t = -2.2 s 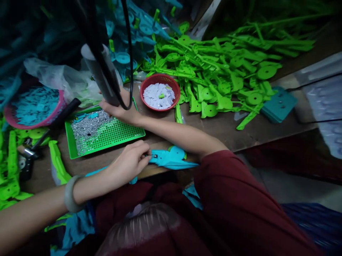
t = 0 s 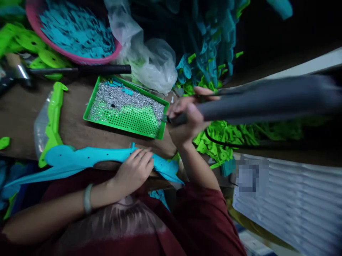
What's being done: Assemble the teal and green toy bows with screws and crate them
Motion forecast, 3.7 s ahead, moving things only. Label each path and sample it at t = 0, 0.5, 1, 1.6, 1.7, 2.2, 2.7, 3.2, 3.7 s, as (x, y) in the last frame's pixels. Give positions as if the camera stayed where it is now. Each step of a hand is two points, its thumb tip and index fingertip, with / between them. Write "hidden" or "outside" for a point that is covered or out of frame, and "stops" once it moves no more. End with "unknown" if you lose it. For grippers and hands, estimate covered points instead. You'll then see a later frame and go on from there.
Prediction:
gray electric screwdriver: (256, 103) (222, 182) (211, 134) (201, 92) (202, 93) (261, 193) (244, 202) (235, 116) (205, 96)
teal and green toy bow: (118, 156) (120, 155) (124, 156) (125, 162) (125, 162) (124, 161) (123, 161) (122, 161) (119, 168)
left hand: (151, 163)/(154, 160) (149, 162)/(151, 163) (153, 175)/(159, 166) (169, 182)/(170, 177) (169, 182)/(172, 176) (167, 182)/(172, 178) (168, 182)/(169, 181) (167, 183)/(170, 177) (164, 188)/(167, 181)
right hand: (188, 107)/(195, 95) (172, 166)/(174, 159) unknown

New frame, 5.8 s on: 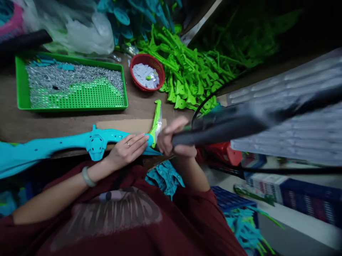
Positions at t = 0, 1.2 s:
teal and green toy bow: (95, 143) (105, 152)
left hand: (141, 148)/(151, 144) (107, 180)/(109, 180)
right hand: (170, 147)/(159, 128) (151, 135)/(162, 120)

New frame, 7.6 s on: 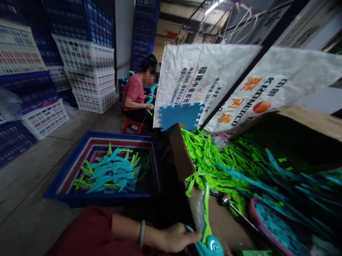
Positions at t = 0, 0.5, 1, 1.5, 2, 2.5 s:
teal and green toy bow: (211, 247) (207, 253) outside outside outside outside
left hand: (201, 233)/(199, 250) (192, 230)/(195, 248) (197, 229)/(196, 249) (199, 232)/(192, 241) (208, 234)/(193, 248) outside

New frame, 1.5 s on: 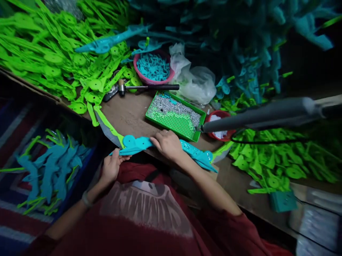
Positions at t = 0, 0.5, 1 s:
gray electric screwdriver: (262, 116) (315, 132) (276, 75)
teal and green toy bow: (163, 146) (172, 143) (174, 139)
left hand: (117, 149)/(124, 151) (120, 144)/(125, 155) (148, 146)/(144, 151)
right hand: (151, 140)/(156, 141) (261, 136)/(271, 129) (224, 94)/(235, 80)

